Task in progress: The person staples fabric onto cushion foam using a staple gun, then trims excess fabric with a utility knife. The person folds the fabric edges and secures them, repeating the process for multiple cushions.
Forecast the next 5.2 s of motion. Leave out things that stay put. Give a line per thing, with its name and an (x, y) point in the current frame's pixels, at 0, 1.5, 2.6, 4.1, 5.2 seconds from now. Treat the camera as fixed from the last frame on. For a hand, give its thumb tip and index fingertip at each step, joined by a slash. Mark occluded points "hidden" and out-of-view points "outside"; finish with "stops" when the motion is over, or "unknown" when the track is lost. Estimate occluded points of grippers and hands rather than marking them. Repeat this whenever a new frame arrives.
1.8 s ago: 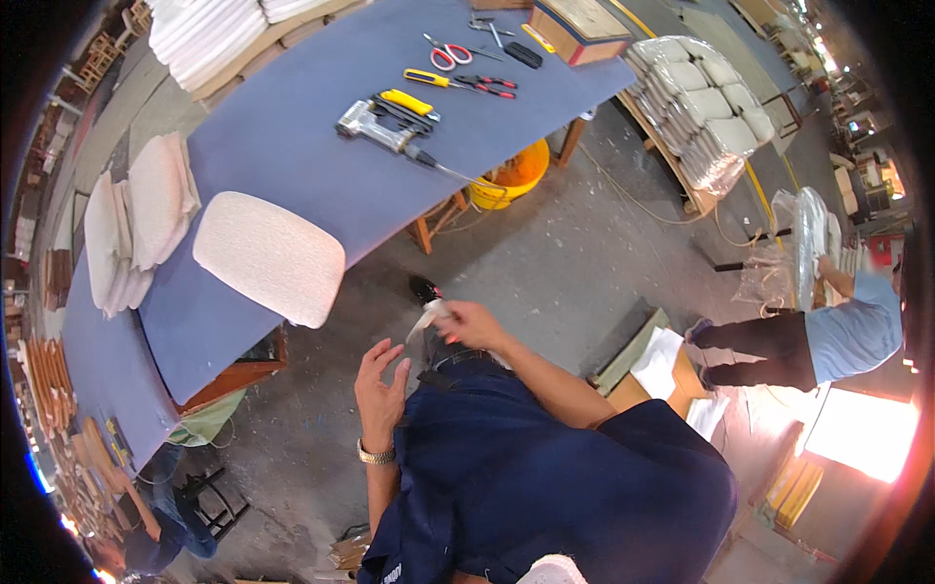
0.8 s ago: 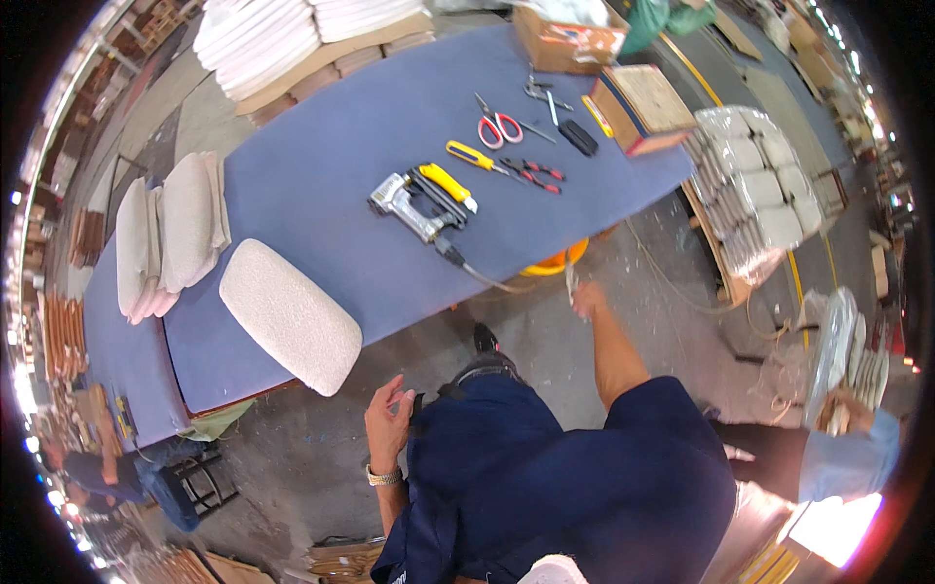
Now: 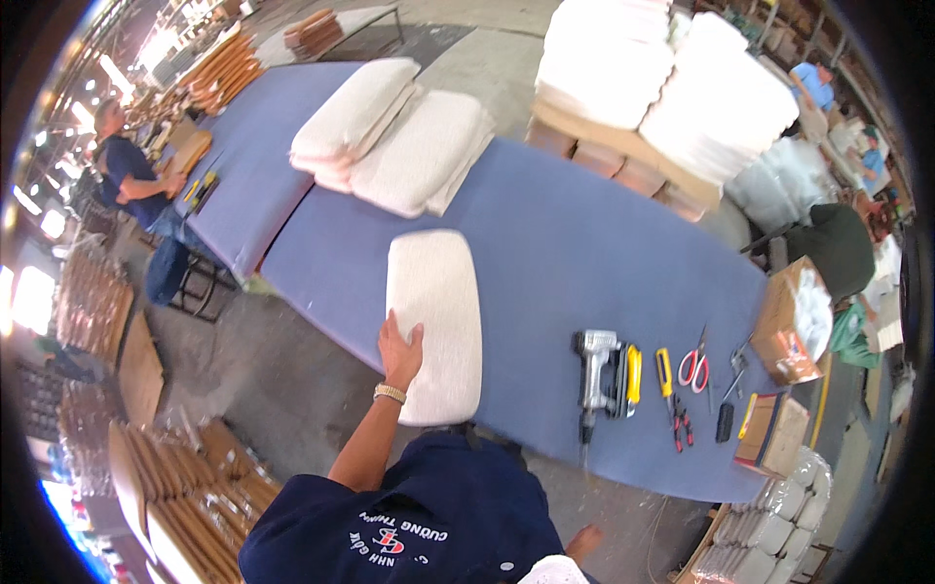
beige upholstered cushion: (435, 327) outside outside outside hidden
left hand: (425, 329)/(395, 309) outside outside outside (358, 440)/(360, 442)
right hand: (592, 518)/(599, 520) outside outside outside (548, 417)/(550, 412)

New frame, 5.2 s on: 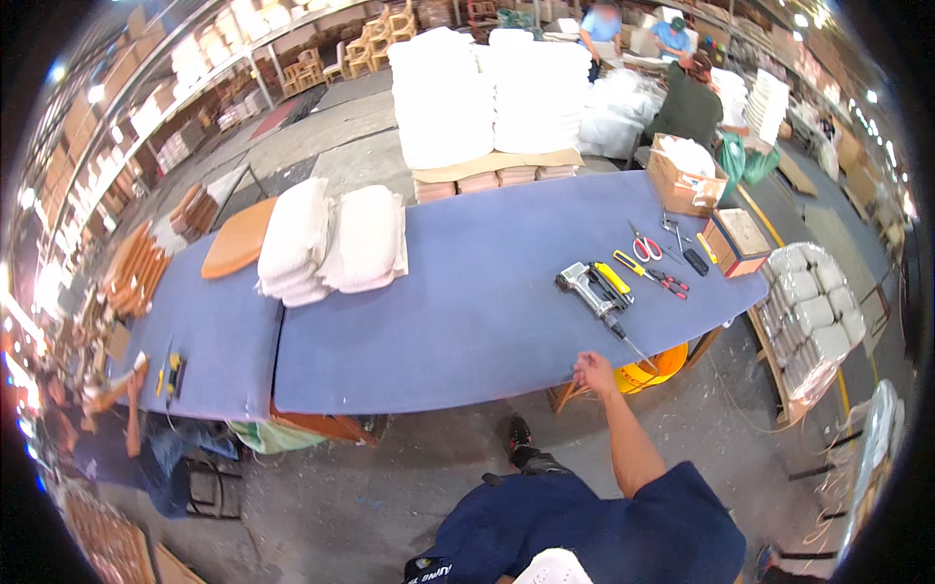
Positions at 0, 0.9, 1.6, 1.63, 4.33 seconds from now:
cushion with loose beige fabric cover: (294, 231) (294, 231) (296, 232) (297, 228) (531, 282)
left hand: (452, 514)/(454, 516) (319, 339)/(311, 332) (274, 283)/(277, 256) (275, 278)/(278, 250) unknown
right hand: (578, 358)/(576, 357) (576, 320)/(579, 310) (510, 385)/(522, 375) (508, 385)/(520, 374) (524, 258)/(523, 260)

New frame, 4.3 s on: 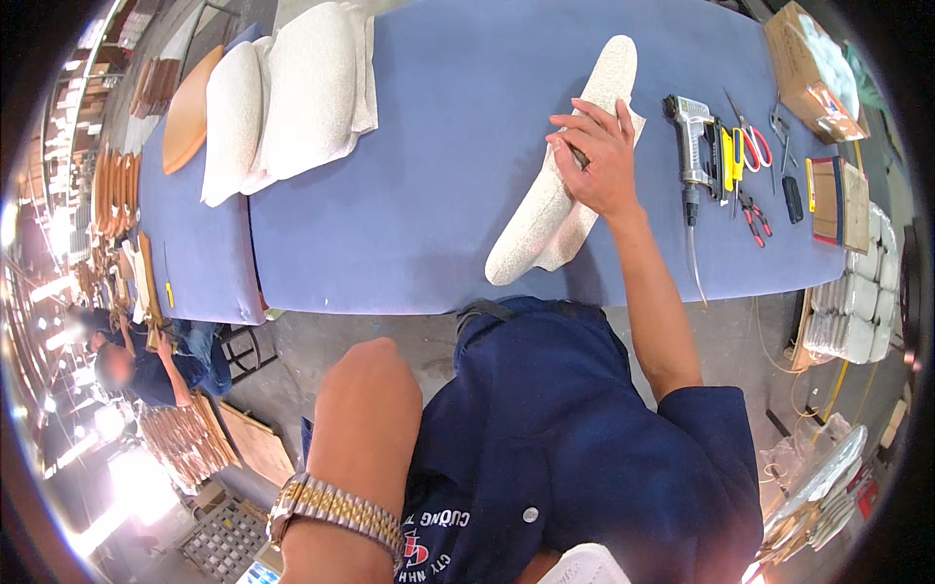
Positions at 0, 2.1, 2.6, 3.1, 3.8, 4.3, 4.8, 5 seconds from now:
cushion with loose beige fabric cover: (562, 178) (578, 231) (551, 275) (558, 286) (565, 206) (499, 187) (345, 214) (333, 220)
right hand: (556, 146)/(555, 144) (606, 80)/(606, 113) (417, 206)/(465, 190) (473, 227)/(502, 194) (603, 210)/(604, 80) (518, 247)/(479, 66) (372, 265)/(335, 143) (388, 237)/(362, 171)

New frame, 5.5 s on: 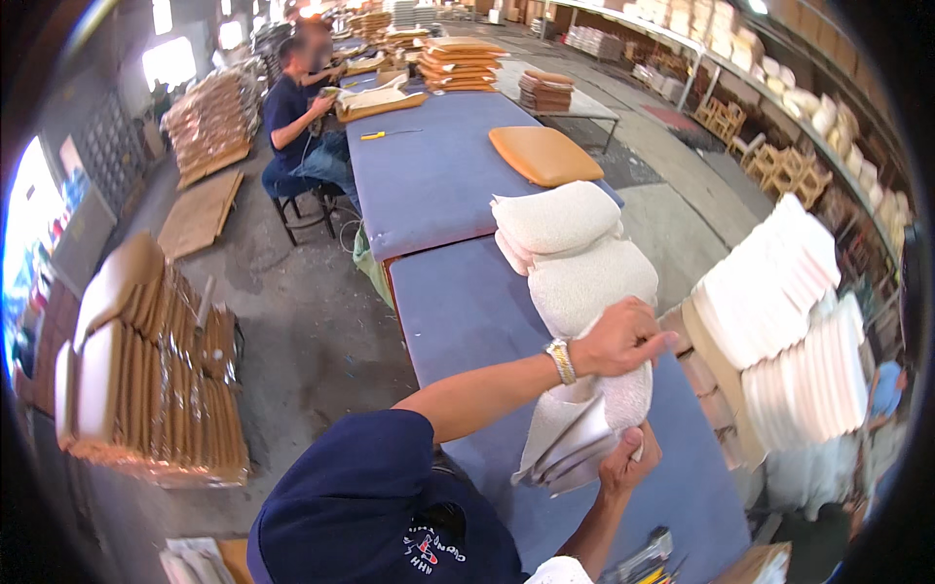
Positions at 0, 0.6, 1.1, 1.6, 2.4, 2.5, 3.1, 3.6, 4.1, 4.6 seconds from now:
cushion with loose beige fabric cover: (592, 416) (580, 497) (588, 495) (590, 491) (581, 490) (591, 484) (615, 477) (578, 489) (582, 515) (584, 505)
left hand: (671, 338)/(647, 357) (674, 413)/(667, 429) (678, 444)/(668, 451) (668, 425)/(664, 433) (650, 421)/(652, 435) (652, 418)/(654, 432) (651, 433)/(659, 429) (650, 425)/(646, 425) (665, 440)/(655, 444) (667, 429)/(658, 442)
right hand: (635, 422)/(623, 436) (682, 438)/(660, 439) (677, 451)/(657, 451) (676, 422)/(657, 425) (626, 446)/(624, 451) (627, 443)/(626, 452) (664, 443)/(644, 453) (656, 439)/(643, 434) (670, 452)/(653, 451) (660, 445)/(645, 445)

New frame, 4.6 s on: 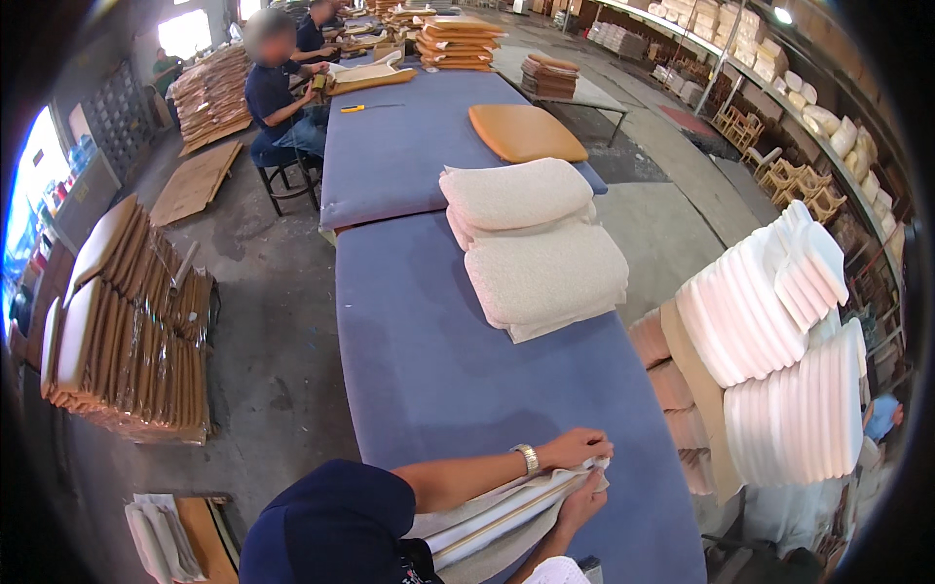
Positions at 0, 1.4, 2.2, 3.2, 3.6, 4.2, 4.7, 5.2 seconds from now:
cushion with loose beige fabric cover: (500, 518) (516, 492) (545, 490) (544, 485) (536, 478) (555, 478) (562, 487) (561, 486)
silver pneumatic staple gun: (587, 571) (587, 571) (587, 571) (587, 571) (587, 571) outside (635, 512) (619, 507)
left hand: (611, 451)/(599, 463) (589, 474)/(603, 477) (587, 456)/(583, 455) (583, 443)/(579, 449) (576, 439)/(571, 441) (583, 454)/(578, 456) (589, 470)/(583, 469) (589, 473)/(584, 473)
right hand: (600, 468)/(584, 464) (551, 483)/(559, 480) (584, 477)/(575, 474) (586, 443)/(582, 446) (589, 437)/(575, 442) outside (604, 528)/(635, 498) (592, 523)/(623, 490)

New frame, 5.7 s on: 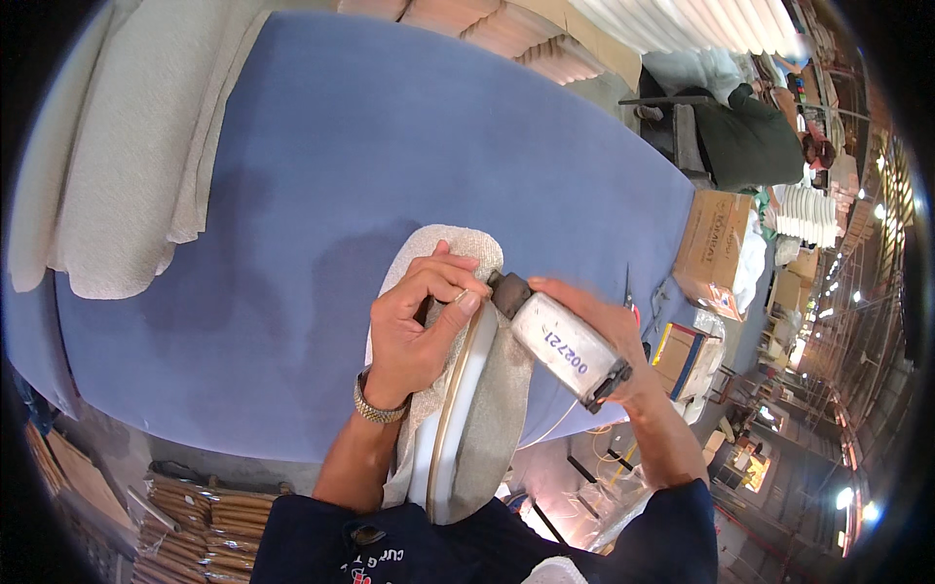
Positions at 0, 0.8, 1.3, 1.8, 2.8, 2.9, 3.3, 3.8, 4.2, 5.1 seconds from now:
cushion with loose beige fabric cover: (456, 377) (453, 378) (445, 385) (428, 396) (414, 393) (411, 387) (359, 362) outside (554, 571) (381, 475)
silver pneumatic staple gun: (562, 342) (552, 340) (542, 327) (518, 307) (514, 317) (520, 324) (500, 330) (525, 376) stops
left hand: (477, 299)/(468, 307) (470, 293)/(465, 302) (507, 201)/(501, 242) (494, 196)/(487, 244) (483, 176)/(482, 225) (475, 167)/(476, 217) (422, 201)/(380, 193) outside (554, 561)/(548, 580) outside
right hand: (546, 381)/(539, 279) (525, 399)/(530, 278) (525, 362)/(524, 267) (516, 357)/(497, 247) (515, 333)/(514, 262) (514, 335)/(520, 268) (496, 345)/(521, 317) (642, 405)/(660, 365) (675, 535)/(629, 532) (449, 300)/(408, 309)

